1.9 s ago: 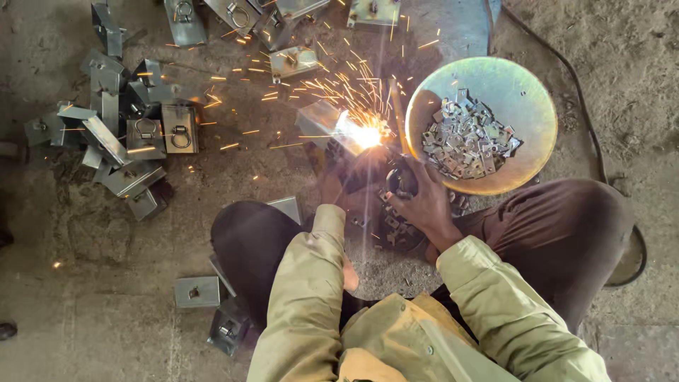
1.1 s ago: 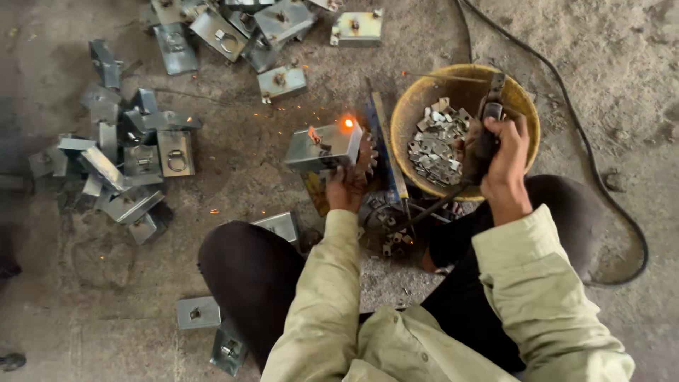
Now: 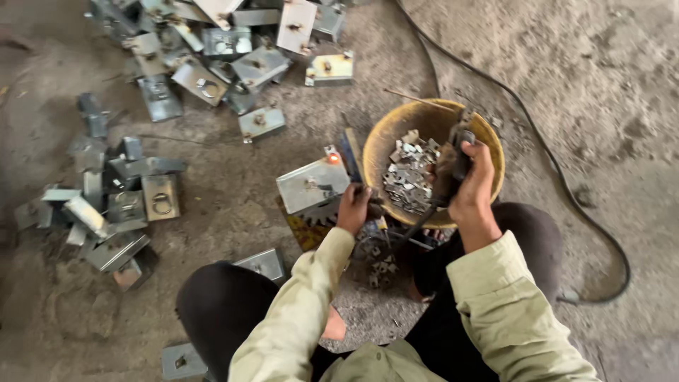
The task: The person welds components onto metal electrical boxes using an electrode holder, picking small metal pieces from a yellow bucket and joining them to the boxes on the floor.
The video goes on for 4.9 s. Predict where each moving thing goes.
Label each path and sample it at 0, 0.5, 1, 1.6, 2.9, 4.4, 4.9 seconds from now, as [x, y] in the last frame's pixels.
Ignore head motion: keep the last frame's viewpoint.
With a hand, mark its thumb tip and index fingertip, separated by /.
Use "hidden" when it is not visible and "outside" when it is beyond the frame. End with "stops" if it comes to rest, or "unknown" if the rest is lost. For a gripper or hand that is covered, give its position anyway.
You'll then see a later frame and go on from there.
electrode holder: [456, 159] [414, 193] [367, 217] [361, 222] [342, 238] [398, 193] [387, 213]
small metal tab: [359, 191] [289, 215] [303, 215] [308, 208] [313, 209] [314, 210] [300, 213]
left hand: [369, 191]/[367, 191] [290, 218]/[289, 218] [300, 215]/[284, 213] [304, 210]/[306, 214] [306, 212]/[308, 211] [310, 213]/[311, 213] [280, 185]/[272, 183]
right hand: [469, 146]/[448, 148] [414, 178]/[423, 168] [359, 230]/[373, 206] [350, 232]/[365, 208] [331, 254]/[345, 216] [400, 186]/[387, 187] [392, 198]/[381, 203]

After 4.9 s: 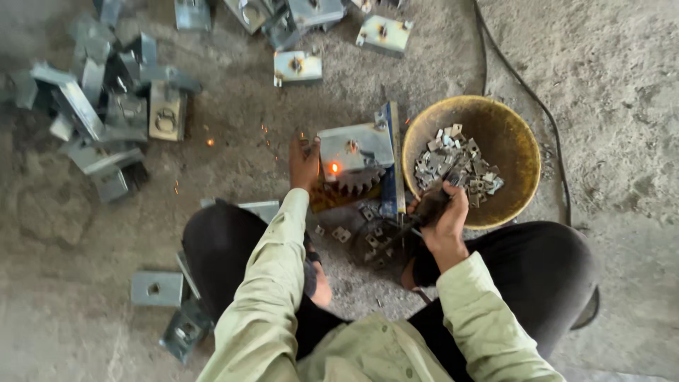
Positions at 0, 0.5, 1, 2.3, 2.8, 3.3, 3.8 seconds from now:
electrode holder: [437, 199] [441, 197] [420, 189] [400, 202] [399, 202] [427, 188] [450, 186]
metal electrical box: [355, 147] [343, 163] [340, 153] [338, 144] [338, 145] [337, 155] [348, 82]
small metal tab: [330, 177] [367, 192] hidden hidden hidden hidden hidden
left hand: [319, 143]/[307, 139] [320, 170]/[327, 178] [328, 176]/[325, 167] [332, 175]/[327, 166] [331, 173]/[327, 168] [328, 177]/[330, 173] [342, 119]/[345, 106]
right hand: [448, 186]/[433, 188] [449, 184]/[435, 187] [405, 209]/[436, 174] [392, 222]/[412, 179] [389, 224]/[409, 180] [408, 207]/[443, 171] [431, 198]/[470, 170]

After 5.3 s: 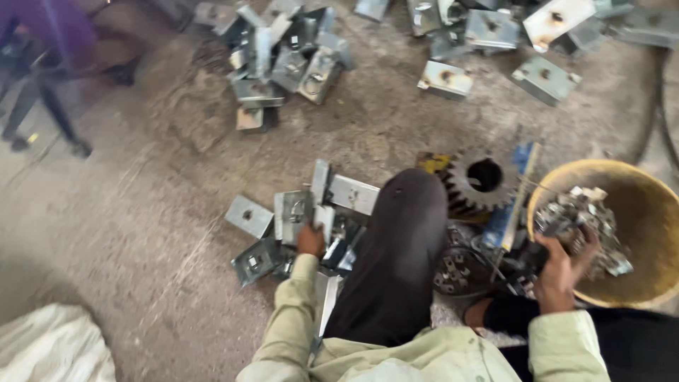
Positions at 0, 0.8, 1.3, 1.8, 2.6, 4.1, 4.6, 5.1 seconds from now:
electrode holder: [541, 249] [668, 242] outside outside outside [547, 202] [502, 213] [498, 214]
metal electrical box: [320, 196] [485, 158] [499, 157] stops
small metal tab: hidden hidden hidden hidden hidden [449, 163] [457, 175] [461, 174]
left hand: [324, 220]/[316, 214] [452, 148]/[458, 145] [546, 201]/[550, 197] [542, 217]/[543, 215] [549, 220]/[554, 213] [453, 164]/[451, 161] [455, 175]/[446, 179] [457, 172]/[451, 173]
right hand: [541, 240]/[581, 225] [643, 246]/outside outside outside outside [527, 214]/[574, 198] [484, 226]/[533, 207] [475, 228]/[522, 206]

